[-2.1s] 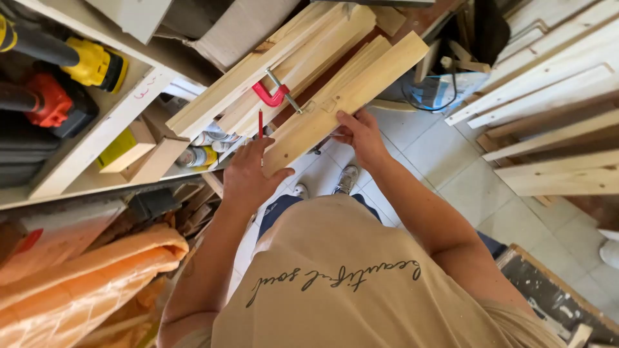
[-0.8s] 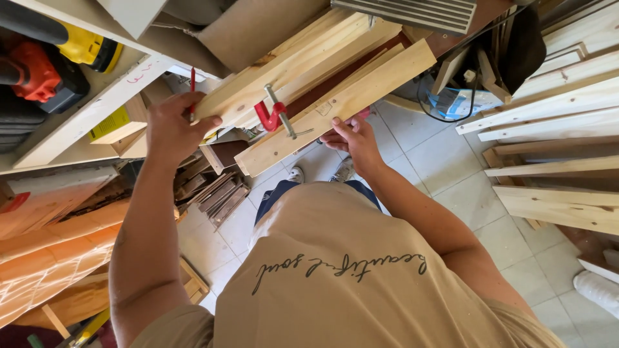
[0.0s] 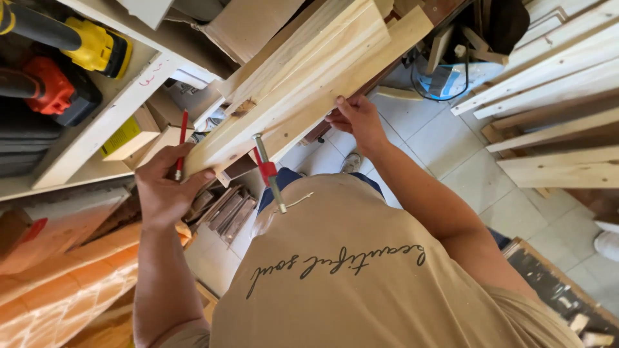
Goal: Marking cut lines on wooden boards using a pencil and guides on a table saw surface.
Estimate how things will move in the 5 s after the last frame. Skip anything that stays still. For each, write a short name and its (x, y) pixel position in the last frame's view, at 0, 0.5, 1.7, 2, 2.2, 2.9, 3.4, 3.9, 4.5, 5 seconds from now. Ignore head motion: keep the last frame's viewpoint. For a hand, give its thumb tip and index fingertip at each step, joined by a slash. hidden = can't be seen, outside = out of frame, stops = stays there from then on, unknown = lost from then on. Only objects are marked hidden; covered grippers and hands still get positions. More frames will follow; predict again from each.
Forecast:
red pencil: (182, 143) (221, 155) outside outside outside outside outside outside outside outside
pale pine board with pencil marks: (340, 91) (308, 127) hidden hidden hidden hidden hidden hidden hidden hidden
pale pine board with a dark edge knot: (285, 89) (341, 172) outside outside outside outside outside outside outside outside
red C-clamp: (266, 169) (300, 193) outside outside outside outside outside outside outside (500, 347)
left hand: (217, 171)/(190, 145) (254, 188)/(236, 166) outside outside outside outside outside outside outside (425, 343)/(436, 323)
right hand: (339, 95)/(340, 104) (334, 249)/(317, 205) outside outside outside outside outside outside outside outside

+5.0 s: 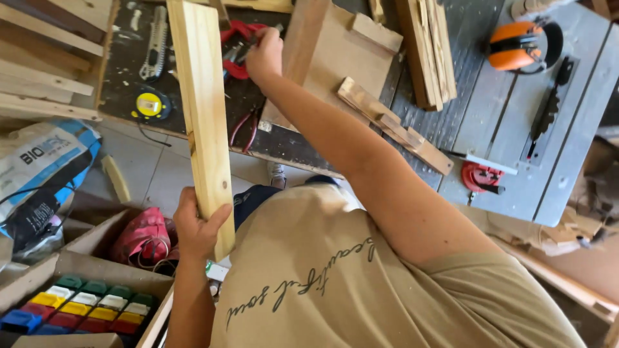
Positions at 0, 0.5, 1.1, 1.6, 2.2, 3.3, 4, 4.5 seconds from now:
red pencil: (236, 150) (254, 157) (345, 135) (361, 161) (337, 133) (319, 153) (309, 141) (288, 142)
pale pine board with a dark edge knot: (206, 126) (299, 141) (368, 152) (388, 183) (399, 168) (390, 163) (381, 166) (369, 155)
red C-clamp: (239, 48) (242, 63) (242, 63) hidden hidden hidden hidden hidden
brown notched wooden template: (395, 126) (394, 129) (478, 129) (437, 152) (393, 180) (388, 182) (383, 179) (366, 174)
left hand: (227, 207)/(206, 196) (264, 201)/(252, 176) (338, 171)/(335, 145) (346, 195)/(354, 172) (345, 167)/(346, 144) (317, 173)/(327, 155) (328, 161)/(316, 148) (302, 157)/(294, 148)
right hand: (260, 49)/(258, 36) (389, 146)/(409, 112) (472, 162)/(493, 152) (444, 183)/(458, 173) (427, 195)/(434, 178) (424, 186)/(420, 168) (415, 183)/(412, 166) (399, 177)/(395, 160)

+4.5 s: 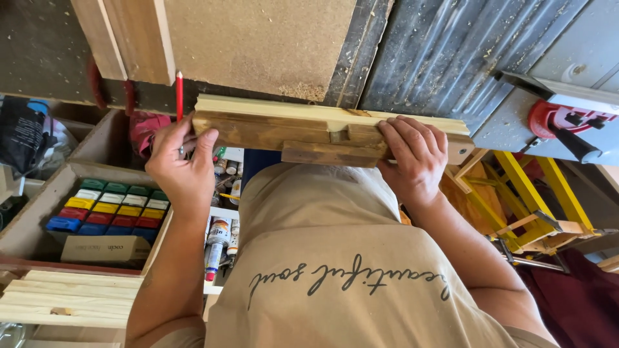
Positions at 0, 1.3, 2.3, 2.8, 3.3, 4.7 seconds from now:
red pencil: (180, 108) (78, 199) (152, 155) (271, 111) (226, 88) (160, 84)
pale pine board with a dark edge knot: (334, 114) (320, 123) (340, 135) (336, 128) (331, 122) (344, 113)
brown notched wooden template: (331, 139) (192, 133) (307, 145) (327, 146) (321, 139) (332, 128)
left hand: (213, 128)/(194, 115) (171, 221)/(112, 207) (202, 188)/(171, 177) (262, 136)/(267, 134) (218, 127)/(227, 111) (220, 102)/(207, 117)
right hand: (386, 146)/(380, 124) (366, 147)/(387, 126) (353, 142)/(369, 129) (372, 152)/(374, 120) (372, 134)/(376, 117) (374, 139)/(380, 124)

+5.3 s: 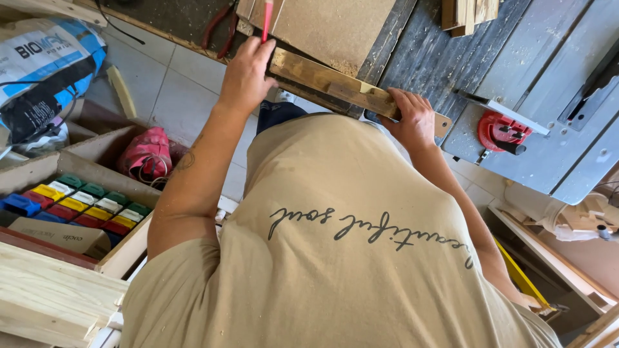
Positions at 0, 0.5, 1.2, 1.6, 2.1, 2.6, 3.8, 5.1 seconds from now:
red pencil: (266, 23) (275, 30) (258, 51) (261, 45) (257, 56) (259, 60) hidden hidden
pale pine board with a dark edge knot: (363, 87) (364, 89) (363, 90) (365, 90) (363, 89) (364, 89) (386, 80) (386, 80)
brown notched wooden template: (356, 92) (355, 94) (358, 97) (359, 96) (356, 97) (358, 98) (375, 97) (373, 94)
left hand: (276, 81)/(272, 41) (267, 73)/(276, 49) (285, 85)/(272, 53) (271, 79)/(278, 53) (291, 85)/(273, 64) (282, 78)/(272, 66) (386, 84)/(377, 78) (389, 82)/(378, 84)
right hand: (379, 113)/(389, 89) (379, 116)/(388, 93) (380, 115)/(388, 93) (383, 115)/(388, 94) (383, 113)/(387, 92) (377, 111)/(385, 88) (378, 101)/(371, 95) (381, 103)/(369, 95)

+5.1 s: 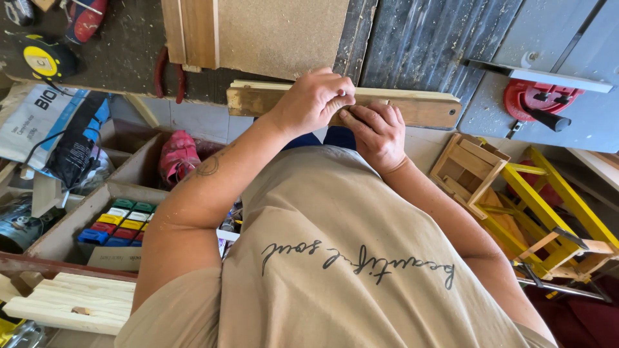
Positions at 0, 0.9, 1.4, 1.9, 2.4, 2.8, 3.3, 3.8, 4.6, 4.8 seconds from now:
red pencil: hidden (340, 108) (342, 101) (342, 102) (317, 100) (294, 98) (258, 94) (306, 107) (316, 106) (322, 107)
pale pine board with a dark edge knot: (360, 91) (360, 91) (360, 91) (360, 91) (360, 91) (360, 91) (360, 91) (360, 91) (345, 105) (346, 105)
brown notched wooden template: (346, 107) (347, 108) (344, 109) (344, 109) (346, 109) (347, 109) (366, 65) (358, 36) stops
left hand: (356, 99)/(346, 101) (350, 107)/(341, 109) (346, 112)/(341, 115) (346, 114)/(338, 119) (348, 109)/(337, 111) (356, 99)/(342, 102) (267, 87)/(263, 85) (315, 105)/(317, 103) (328, 104)/(331, 105) (332, 103)/(334, 107)
right hand: (356, 119)/(340, 113) (355, 117)/(341, 114) (354, 119)/(341, 116) (352, 118)/(340, 116) (353, 118)/(340, 115) (354, 116)/(342, 114) (384, 70)/(385, 66) (368, 99)/(379, 89) (360, 118)/(370, 91) (364, 118)/(370, 91)

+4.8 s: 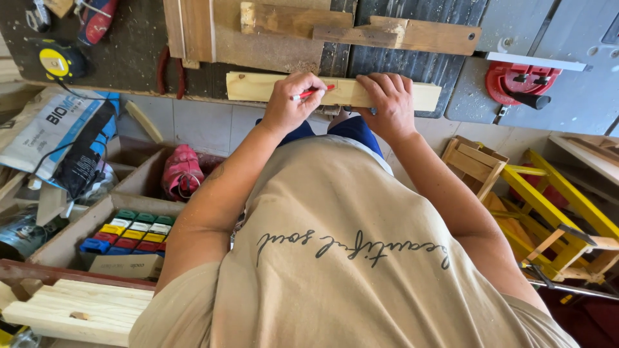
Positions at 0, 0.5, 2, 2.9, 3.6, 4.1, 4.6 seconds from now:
red pencil: (312, 93) (281, 105) outside outside (168, 335) (176, 299) (181, 226)
pale pine board with a dark edge knot: (336, 92) (324, 127) (82, 324) (113, 312) (113, 312) hidden hidden
plain pale pine board: hidden hidden outside outside outside (146, 229) (260, 144)
left hand: (322, 88)/(324, 92) (306, 150)/(290, 122) (127, 322)/(119, 340) outside outside (205, 309)/(183, 287) (211, 247)/(197, 214)
right hand: (354, 107)/(358, 78) (358, 124)/(352, 101) (125, 239)/(119, 242) (160, 256)/(156, 260) (174, 268)/(167, 271) (137, 249)/(127, 231) (265, 146)/(270, 122)

